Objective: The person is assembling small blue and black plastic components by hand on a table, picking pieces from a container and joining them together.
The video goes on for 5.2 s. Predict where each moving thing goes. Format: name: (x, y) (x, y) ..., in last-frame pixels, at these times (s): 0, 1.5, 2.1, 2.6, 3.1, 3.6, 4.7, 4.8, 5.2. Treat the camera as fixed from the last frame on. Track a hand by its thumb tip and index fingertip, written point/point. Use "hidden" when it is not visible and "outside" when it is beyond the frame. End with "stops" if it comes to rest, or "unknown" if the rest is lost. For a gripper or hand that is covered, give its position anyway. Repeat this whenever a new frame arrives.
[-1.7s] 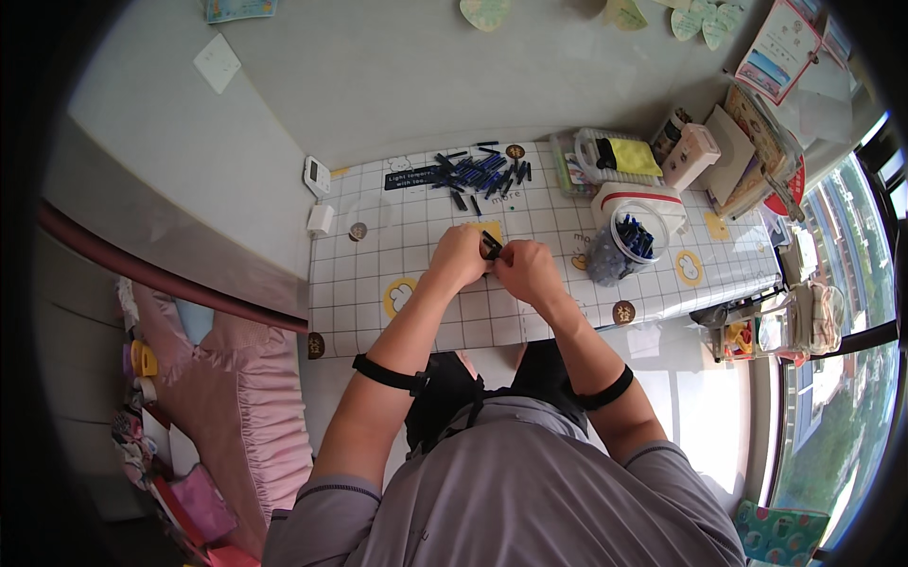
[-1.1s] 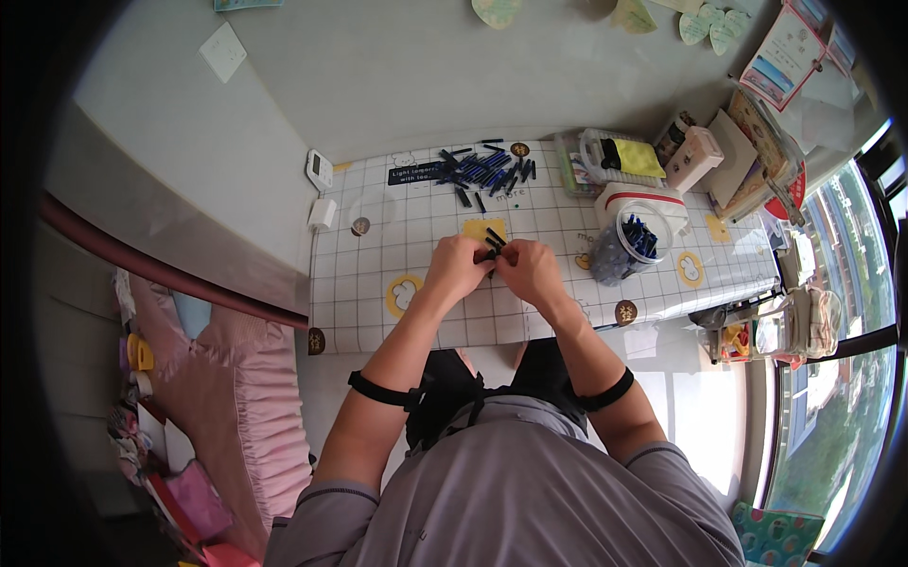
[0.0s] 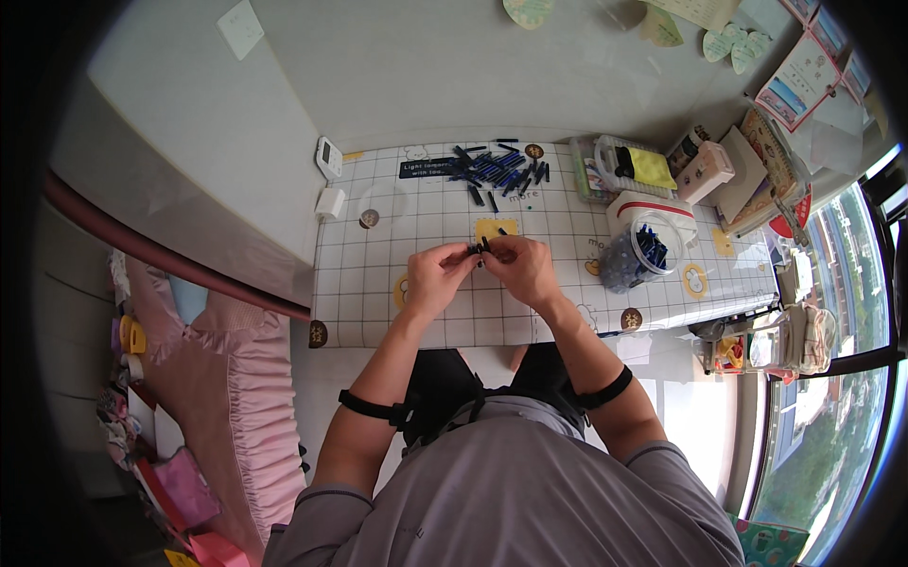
bunch of dark blue ink cartridges: (478, 248) (478, 267) (477, 273) (477, 273) (477, 271) (477, 273) (487, 267) (509, 262) (638, 239)
left hand: (498, 255)/(494, 244) (499, 271)/(497, 257) (496, 277)/(496, 264) (494, 276)/(498, 261) (494, 275)/(498, 260) (497, 277)/(498, 264) (504, 272)/(505, 260) (524, 265)/(527, 254) (641, 247)/(654, 232)
right hand: (511, 253)/(514, 245) (513, 272)/(512, 253) (508, 274)/(510, 259) (505, 278)/(509, 264) (509, 278)/(510, 264) (510, 277)/(510, 263) (513, 274)/(517, 259) (534, 269)/(543, 255) (663, 252)/(673, 237)

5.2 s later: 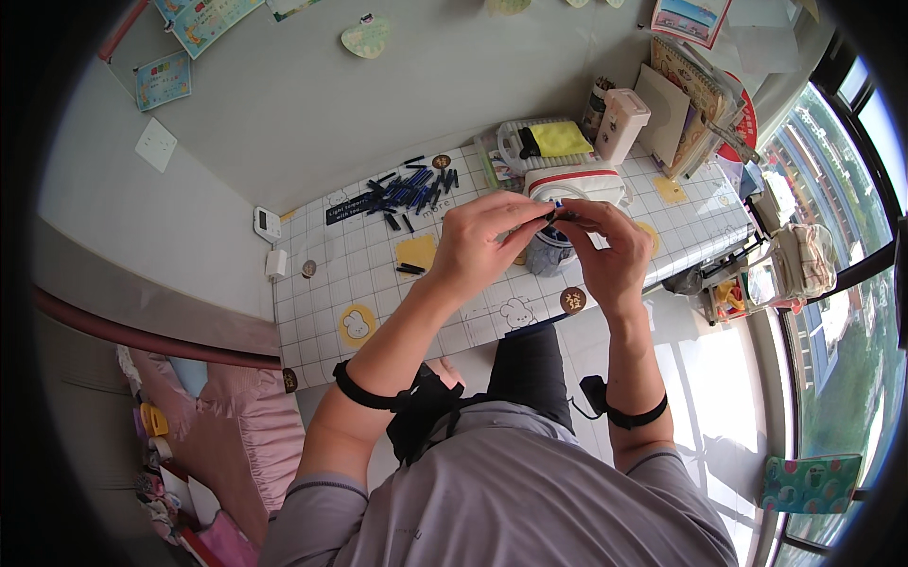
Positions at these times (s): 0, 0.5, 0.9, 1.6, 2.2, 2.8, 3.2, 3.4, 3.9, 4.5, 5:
bunch of dark blue ink cartridges: (410, 268) (410, 268) (423, 273) (444, 281) (422, 281) (433, 265) (430, 263) (434, 269) (433, 265) (434, 269) (439, 274)
left hand: (564, 222)/(572, 203) (587, 208)/(590, 194) (496, 184)/(496, 172) (466, 274)/(471, 263) (449, 273)/(443, 268) (464, 261)/(455, 254) (459, 258)/(445, 255) (459, 271)/(443, 265) (452, 272)/(444, 263) (454, 267)/(448, 257) (460, 275)/(455, 260)
right hand: (589, 220)/(594, 202) (611, 214)/(610, 201) (591, 221)/(585, 205) (468, 237)/(470, 219) (470, 221)/(473, 210) (492, 237)/(492, 229) (467, 246)/(476, 235) (474, 254)/(475, 243) (476, 252)/(476, 245) (465, 269)/(464, 255) (471, 272)/(468, 257)

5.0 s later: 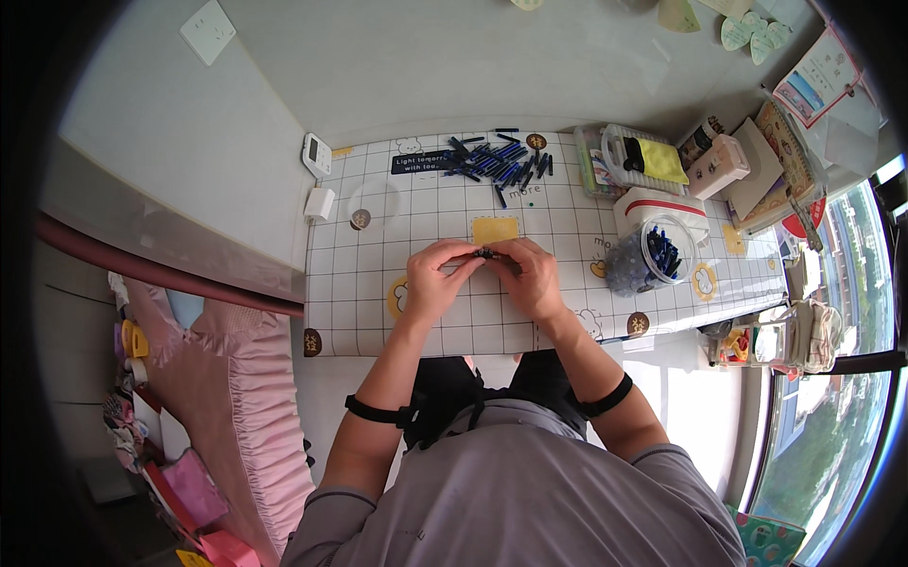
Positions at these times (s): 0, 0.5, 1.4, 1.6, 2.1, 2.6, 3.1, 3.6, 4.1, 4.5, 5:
bunch of dark blue ink cartridges: (485, 252) (483, 252) (488, 255) (488, 253) (484, 245) (553, 222) (642, 210) hidden hidden hidden hidden
left hand: (502, 258)/(502, 241) (502, 258)/(504, 240) (505, 258)/(505, 243) (507, 258)/(507, 243) (507, 249)/(505, 238) (571, 229)/(577, 212) (651, 222)/(660, 213) (641, 210)/(651, 199) (573, 180)/(577, 155) (464, 193)/(465, 145) (481, 211)/(485, 167)
right hand: (516, 258)/(518, 242) (516, 259)/(516, 240) (518, 258)/(521, 241) (518, 258)/(518, 240) (516, 244)/(519, 233) (595, 226)/(601, 216) (671, 226)/(681, 214) (658, 233)/(669, 219) (600, 218)/(607, 197) (499, 204)/(519, 171) (493, 218)/(503, 175)

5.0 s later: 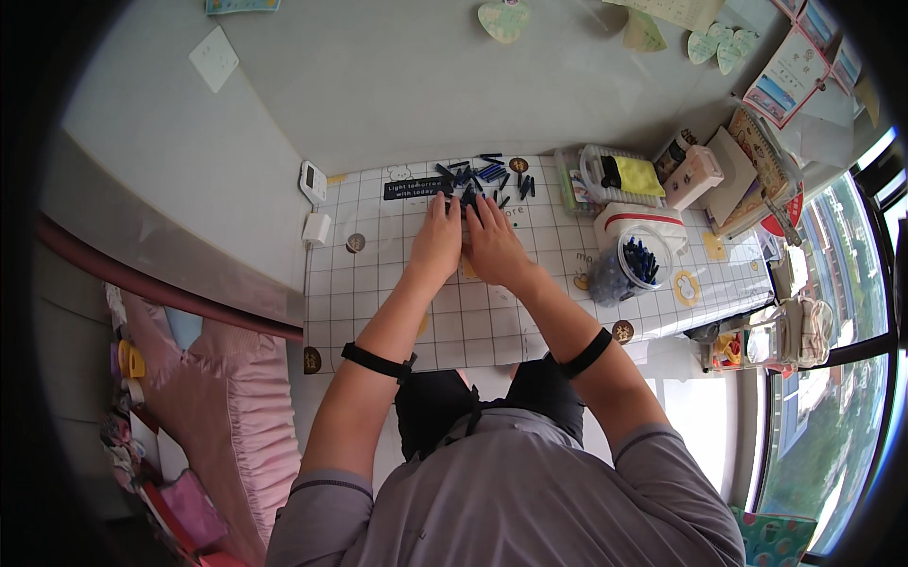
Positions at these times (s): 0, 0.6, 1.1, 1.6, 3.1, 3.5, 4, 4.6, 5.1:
bunch of dark blue ink cartridges: (465, 203) (481, 256) (478, 267) (476, 267) (481, 265) (483, 264) (477, 271) (472, 264) (480, 275)
left hand: (477, 239)/(480, 195) (487, 279)/(500, 241) (483, 273)/(486, 252) (490, 279)/(488, 258) (498, 261)/(482, 258) (499, 262)/(485, 256) (482, 277)/(482, 266) (491, 268)/(490, 254) (495, 277)/(495, 265)
right hand: (490, 244)/(497, 203) (513, 292)/(503, 264) (515, 277)/(520, 256) (521, 280)/(515, 258) (526, 271)/(529, 262) (526, 270)/(530, 260) (524, 271)/(522, 266) (508, 267)/(510, 258) (514, 276)/(511, 261)

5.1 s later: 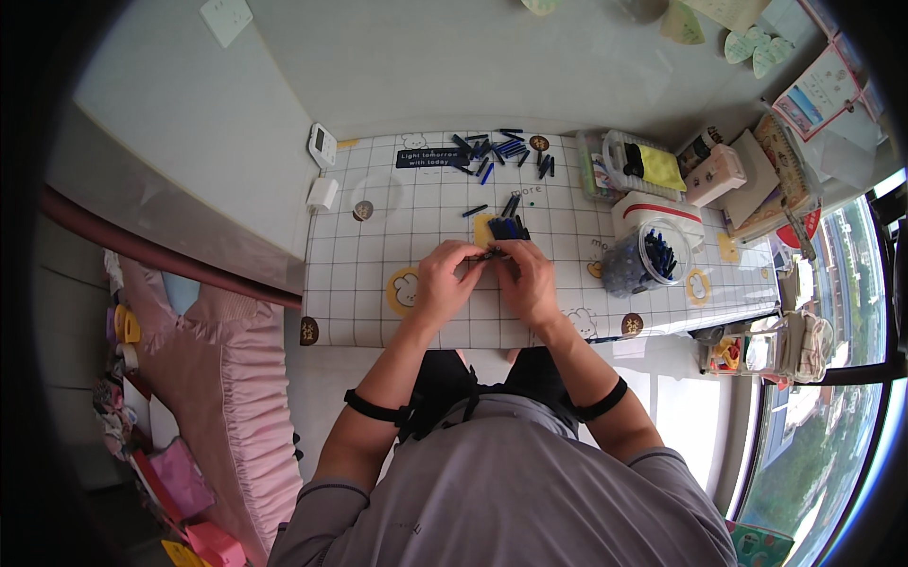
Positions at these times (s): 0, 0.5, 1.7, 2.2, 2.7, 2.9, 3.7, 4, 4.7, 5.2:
bunch of dark blue ink cartridges: (490, 254) (487, 251) (486, 253) (486, 255) (486, 251) (488, 249) (638, 217) (640, 215) hidden hidden
left hand: (504, 257)/(505, 245) (502, 257)/(504, 242) (503, 257)/(505, 242) (505, 259)/(505, 244) (505, 253)/(503, 242) (508, 252)/(504, 241) (648, 223)/(658, 211) (652, 218)/(657, 211) (579, 165)/(580, 153) (494, 232)/(503, 211)
right hand: (524, 258)/(522, 242) (520, 258)/(519, 241) (520, 259)/(520, 245) (518, 259)/(519, 246) (516, 254)/(517, 242) (519, 252)/(523, 241) (665, 231)/(678, 222) (666, 234)/(677, 224) (675, 224)/(679, 213) (526, 243)/(533, 215)

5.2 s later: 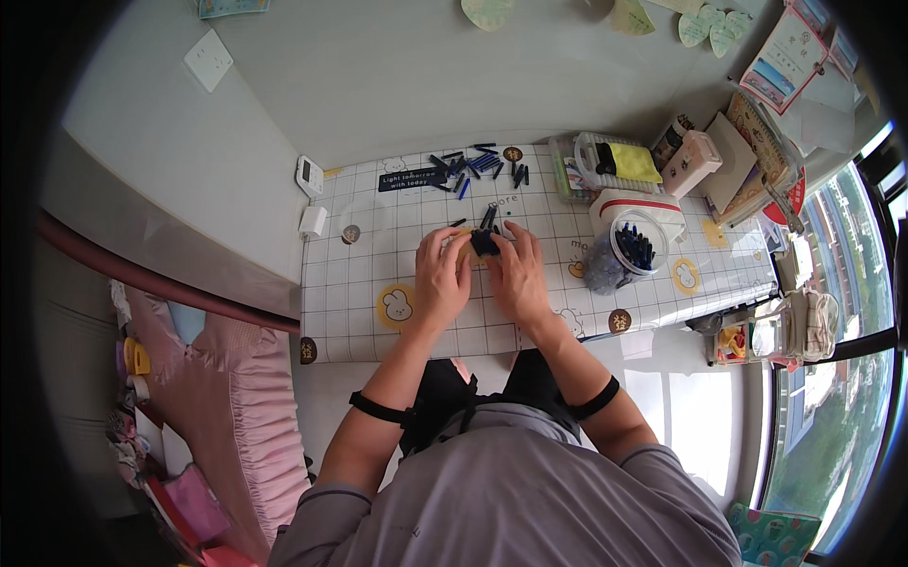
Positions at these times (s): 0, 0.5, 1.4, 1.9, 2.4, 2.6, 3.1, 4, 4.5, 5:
bunch of dark blue ink cartridges: (484, 242) (491, 251) (466, 261) (475, 257) (472, 258) (471, 257) (458, 260) (473, 268) (475, 248) (484, 264)
left hand: (486, 251)/(491, 230) (501, 265)/(511, 239) (488, 266)/(482, 258) (499, 261)/(490, 258) (492, 255)/(482, 257) (495, 259)/(483, 257) (481, 265)/(472, 255) (488, 274)/(475, 266) (497, 252)/(491, 247) (503, 268)/(499, 258)
right hand: (518, 259)/(521, 231) (523, 269)/(523, 247) (522, 263)/(520, 241) (517, 268)/(512, 254) (516, 268)/(512, 256) (511, 270)/(506, 256) (503, 274)/(503, 264) (519, 268)/(521, 257) (515, 250)/(515, 240) (516, 265)/(515, 250)

